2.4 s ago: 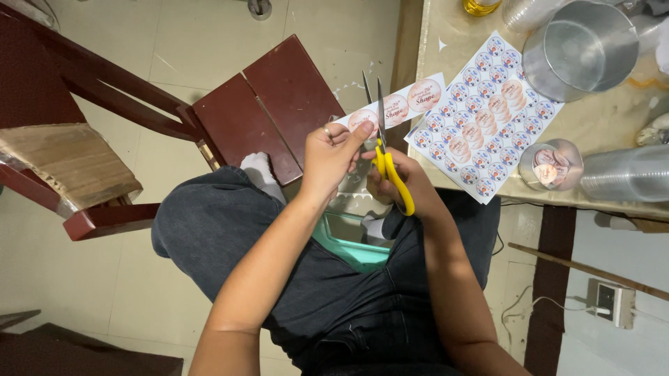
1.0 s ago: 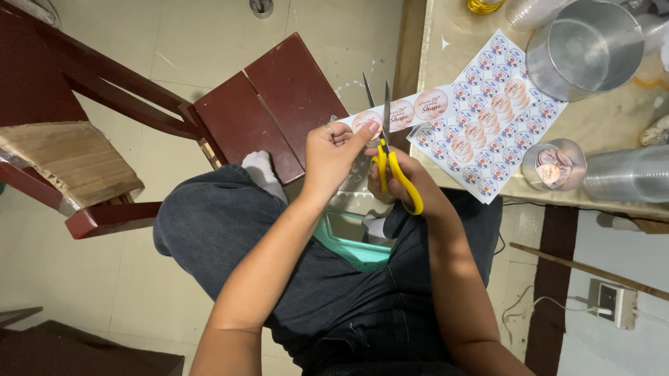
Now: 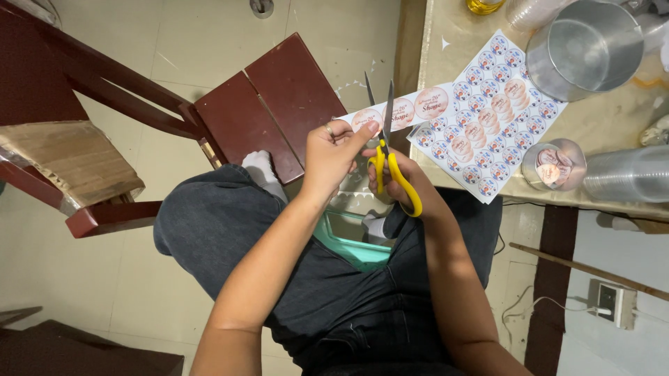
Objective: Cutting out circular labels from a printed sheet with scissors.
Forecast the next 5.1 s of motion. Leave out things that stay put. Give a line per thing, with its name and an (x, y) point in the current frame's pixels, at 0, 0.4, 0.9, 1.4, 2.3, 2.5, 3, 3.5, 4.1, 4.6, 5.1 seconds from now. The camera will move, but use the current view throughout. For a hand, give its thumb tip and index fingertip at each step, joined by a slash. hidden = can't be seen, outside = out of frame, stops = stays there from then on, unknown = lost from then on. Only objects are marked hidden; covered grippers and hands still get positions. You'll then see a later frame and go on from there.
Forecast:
round pink label: (367, 122) (370, 125) (370, 125) (369, 125) (373, 131) (372, 134) (375, 137) (374, 137) (372, 124) stops
strip of pink labels: (415, 108) (418, 111) (419, 113) (418, 114) (423, 129) (422, 132) (425, 138) (422, 138) (416, 147) stops
left hand: (371, 126)/(367, 140) (374, 127)/(368, 143) (374, 128)/(368, 144) (374, 128)/(368, 142) (379, 133)/(374, 143) (378, 137)/(373, 146) (381, 139)/(375, 152) (380, 140)/(370, 152) (373, 127)/(377, 128) (373, 126)/(376, 132) (375, 128)/(378, 134)
right hand: (390, 187)/(365, 154) (391, 187)/(367, 155) (388, 183)/(370, 154) (384, 184)/(370, 157) (390, 187)/(377, 155) (393, 192)/(377, 158) (406, 196)/(382, 160) (399, 195)/(379, 161) (388, 189)/(379, 151) (387, 188)/(374, 149) (390, 188)/(377, 157)

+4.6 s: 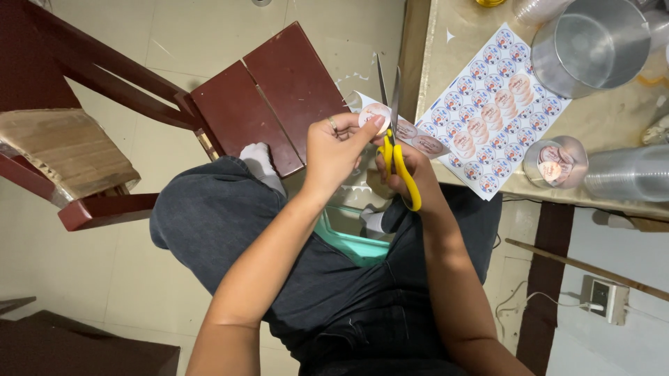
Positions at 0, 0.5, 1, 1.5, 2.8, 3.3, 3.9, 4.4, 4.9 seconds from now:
strip of pink labels: (418, 139) (422, 139) (421, 142) (423, 146) (402, 142) (404, 140) stops
right hand: (388, 183)/(376, 143) (391, 183)/(379, 151) (395, 184)/(378, 146) (407, 191)/(383, 151) (383, 163)/(364, 147) (393, 180)/(371, 146) (395, 181)/(370, 146) (403, 188)/(374, 150) (396, 187)/(369, 148)

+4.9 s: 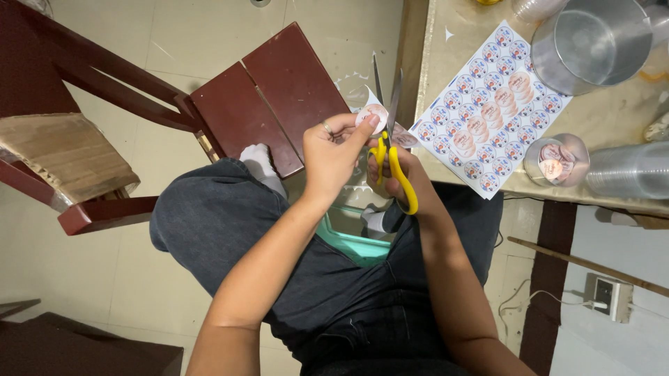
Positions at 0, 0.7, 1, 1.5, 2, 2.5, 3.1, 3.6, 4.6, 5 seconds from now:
yellow-handled scissors: (386, 136) (384, 133) (389, 133) (389, 135) (392, 135) (392, 135) (396, 139) (397, 141) (444, 119) (461, 115)
round pink label: (371, 117) (369, 116) (373, 120) (373, 121) (377, 122) (377, 122) (378, 127) (378, 128) (436, 95) (453, 81)
strip of pink labels: (403, 137) (401, 131) (408, 132) (407, 137) (407, 138) (405, 140) hidden hidden (419, 146) (427, 146)
left hand: (372, 120)/(373, 121) (369, 118)/(370, 120) (372, 123)/(373, 121) (373, 123)/(376, 121) (375, 125)/(378, 124) (376, 124)/(380, 126) (378, 125)/(380, 133) (380, 128)/(379, 136) (433, 100)/(434, 106) (447, 87)/(446, 93)
right hand: (395, 187)/(368, 148) (389, 184)/(366, 147) (391, 185)/(378, 156) (387, 184)/(374, 147) (406, 187)/(372, 153) (402, 186)/(376, 149) (402, 189)/(379, 151) (398, 190)/(380, 153) (427, 154)/(425, 127) (443, 154)/(437, 120)

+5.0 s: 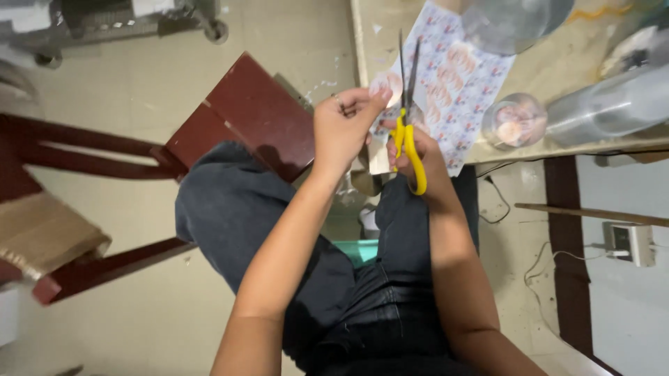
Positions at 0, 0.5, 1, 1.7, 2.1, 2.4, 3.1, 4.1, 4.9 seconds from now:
strip of pink labels: (378, 155) (376, 133) (373, 132) (370, 131) (370, 133) (373, 133) stops
left hand: (381, 96)/(384, 100) (393, 92)/(391, 97) (389, 99)/(387, 105) (384, 99)/(382, 103) (385, 100)/(383, 105) (387, 101)/(386, 106) (389, 100)/(386, 103) (388, 103)/(382, 109) (395, 98)/(393, 106)

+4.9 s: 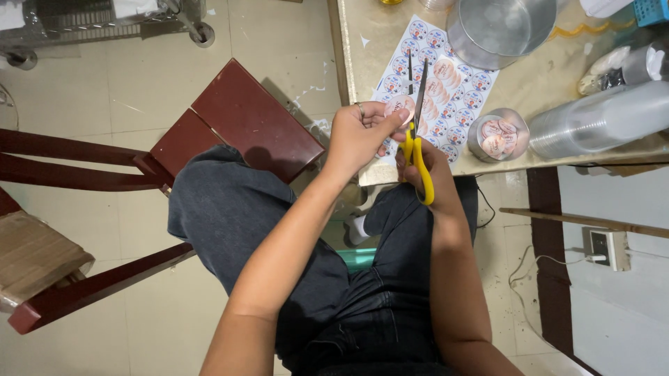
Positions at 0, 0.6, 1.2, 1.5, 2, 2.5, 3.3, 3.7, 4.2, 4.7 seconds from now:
left hand: (403, 113)/(400, 119) (405, 116)/(404, 123) (402, 106)/(400, 104) (400, 104)/(386, 86) (402, 107)/(377, 89) (404, 108)/(380, 87) (408, 115)/(386, 90) (409, 116)/(387, 90) stops
right hand: (407, 170)/(396, 138) (411, 172)/(398, 139) (408, 165)/(397, 135) (410, 167)/(394, 135) (412, 170)/(390, 140) (408, 171)/(390, 139) (405, 167)/(400, 141) (409, 173)/(401, 144) (410, 179)/(404, 145) (409, 177)/(408, 147)

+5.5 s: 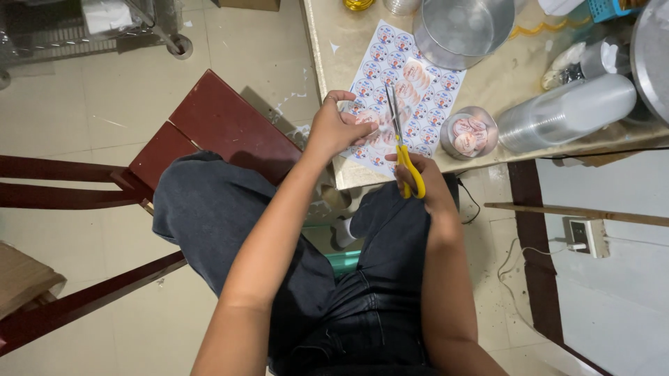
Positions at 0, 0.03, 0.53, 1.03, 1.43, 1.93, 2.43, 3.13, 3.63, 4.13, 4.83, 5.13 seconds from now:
yellow-handled scissors: (400, 144) (399, 144) (396, 146) (388, 141) (388, 141) (388, 141) (388, 141) (388, 141) (388, 141) (388, 141) (400, 140) (405, 120)
round pink label: (367, 122) (367, 122) (360, 119) (380, 127) (399, 133) (408, 136) (413, 142) (417, 143) (494, 133) (488, 143) stops
strip of pink labels: (358, 137) (357, 138) (357, 144) (368, 150) hidden hidden hidden hidden hidden hidden (367, 125) (369, 126)
left hand: (374, 126)/(352, 100) (372, 126)/(351, 100) (368, 114)/(367, 107) (381, 119)/(381, 115) (387, 121)/(391, 117) (402, 142)/(405, 115) (407, 160)/(412, 128) (405, 164)/(404, 129) (401, 153)/(397, 125) (390, 139)/(389, 119) (382, 129)/(380, 111) (383, 128)/(381, 111)
right hand: (395, 167)/(388, 158) (397, 165)/(388, 157) (386, 176)/(416, 141) (394, 143)/(398, 133) (409, 138)/(401, 136) (419, 136)/(408, 138) (423, 139)/(402, 132) (430, 148)/(424, 150) (506, 138)/(503, 143) (404, 147)/(419, 136) (393, 147)/(408, 134) (383, 128)/(416, 115)

